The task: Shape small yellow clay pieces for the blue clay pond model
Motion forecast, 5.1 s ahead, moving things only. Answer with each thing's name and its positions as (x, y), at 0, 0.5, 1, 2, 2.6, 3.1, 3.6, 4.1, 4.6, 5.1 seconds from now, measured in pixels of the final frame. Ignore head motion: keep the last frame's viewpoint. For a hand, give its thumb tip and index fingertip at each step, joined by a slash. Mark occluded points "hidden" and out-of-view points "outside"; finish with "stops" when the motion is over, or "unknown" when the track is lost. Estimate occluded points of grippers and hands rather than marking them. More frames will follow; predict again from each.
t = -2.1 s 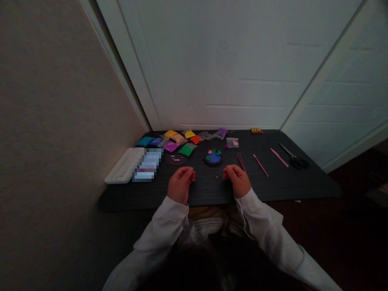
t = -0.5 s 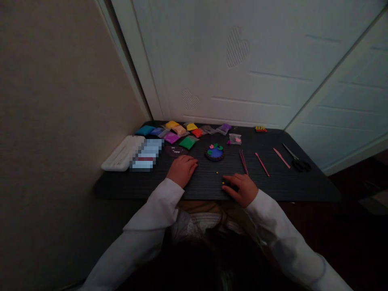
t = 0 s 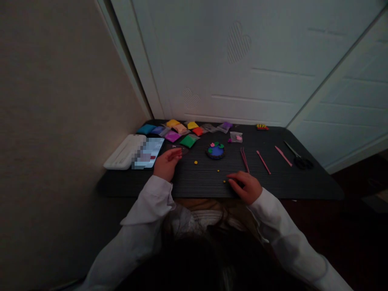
left hand: (181, 154)/(181, 150) (186, 159)/(185, 156) (186, 160)/(184, 156) (183, 159)/(182, 156) (176, 154)/(176, 150) (179, 158)/(175, 149) (179, 156)/(178, 153) (186, 161)/(185, 158) stops
right hand: (230, 182)/(229, 178) (231, 187)/(226, 181) (231, 187)/(225, 181) (230, 187)/(227, 182) (231, 187)/(227, 183) (230, 187)/(227, 183) (230, 189)/(224, 180) (228, 191)/(223, 181) (226, 194)/(224, 180) (225, 197)/(223, 180)

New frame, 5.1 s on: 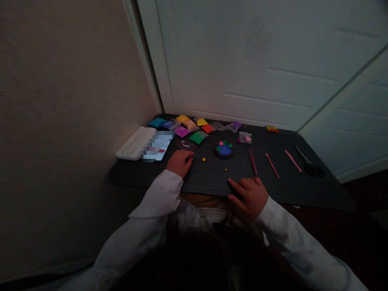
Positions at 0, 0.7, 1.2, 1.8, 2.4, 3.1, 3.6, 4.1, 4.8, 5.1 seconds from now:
tapered yellow clay piece: (232, 179) (231, 180) hidden hidden (232, 178) (243, 188) (237, 181) (230, 183) stops
left hand: (195, 158)/(194, 154) (195, 160)/(195, 155) (195, 155)/(194, 150) (192, 152)/(190, 146) (191, 150)/(191, 145) (234, 194)/(244, 185) (228, 186)/(232, 180) (210, 172)/(212, 168) (204, 170)/(207, 167) (205, 170)/(207, 167)
right hand: (232, 197)/(230, 180) (238, 188)/(234, 177) (234, 191)/(231, 179) (234, 189)/(230, 178) (233, 182)/(235, 178) (246, 189)/(242, 188) (240, 187)/(237, 183) (233, 187)/(232, 183) (234, 193)/(230, 184) (233, 193)/(230, 184)

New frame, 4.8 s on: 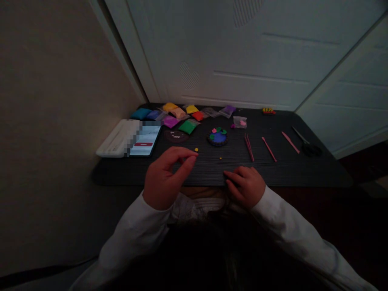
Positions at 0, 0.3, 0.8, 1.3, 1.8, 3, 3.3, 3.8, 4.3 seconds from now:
tapered yellow clay piece: (226, 172) (226, 172) (226, 172) (225, 170) (226, 171) (225, 177) (228, 185) (230, 195) (239, 181)
left hand: (193, 161)/(196, 158) (193, 161)/(195, 157) (193, 162)/(196, 158) (193, 162)/(195, 158) (213, 171)/(215, 168) (223, 181)/(223, 174) (226, 189)/(225, 175) (227, 197)/(228, 184) (231, 187)/(234, 175)
right hand: (229, 182)/(225, 173) (229, 182)/(225, 173) (228, 182)/(225, 172) (229, 178)/(227, 168) (230, 174)/(227, 172) (237, 186)/(232, 177) (237, 192)/(230, 182) (239, 201)/(234, 194) (261, 196)/(256, 193)

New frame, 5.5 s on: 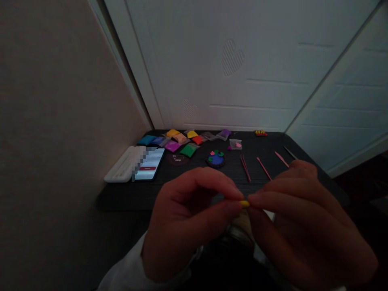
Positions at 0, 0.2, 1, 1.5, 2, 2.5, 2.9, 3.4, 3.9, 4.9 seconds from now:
tapered yellow clay piece: (244, 204) (245, 203) (199, 167) (197, 166) (236, 197) (240, 200) stops
tiny yellow clay ball: (219, 181) (219, 181) (219, 181) (229, 186) (252, 197) (250, 204) (247, 203) (244, 203) (243, 204) (241, 203)
left hand: (240, 206)/(239, 199) (242, 207)/(244, 203) (197, 172)/(193, 164) (194, 169)/(191, 161) (230, 201)/(232, 194) (232, 208)/(237, 201) (234, 210)/(239, 201) (235, 205)/(238, 194) (233, 207)/(237, 194) (233, 209)/(239, 194)
right hand: (254, 205)/(255, 205) (255, 205)/(256, 206) (237, 171)/(234, 168) (221, 177)/(219, 176) (251, 201)/(249, 193) (253, 210)/(252, 202) (251, 209)/(250, 201) (246, 209)/(247, 200) (241, 212)/(244, 200) (246, 207)/(244, 201)

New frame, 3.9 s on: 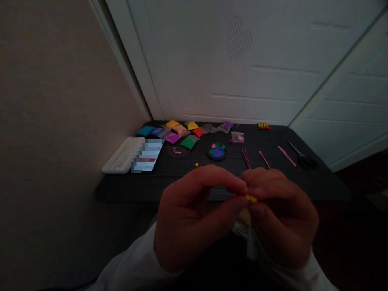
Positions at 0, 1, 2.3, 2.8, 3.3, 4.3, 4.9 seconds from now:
tapered yellow clay piece: (249, 197) (249, 197) (248, 191) (244, 194) stops
tiny yellow clay ball: (253, 200) (251, 199) (245, 186) (241, 189) stops
left hand: (240, 202)/(247, 189) (240, 204)/(251, 189) (237, 194)/(241, 177) (237, 195)/(240, 181) (236, 196)/(237, 178) (238, 196)/(235, 170) (240, 197)/(236, 171)
right hand: (249, 207)/(254, 196) (254, 203)/(254, 196) (250, 200)/(252, 191) (248, 203)/(247, 192) (248, 202)/(248, 190) (248, 201)/(246, 191) (247, 199)/(246, 193)

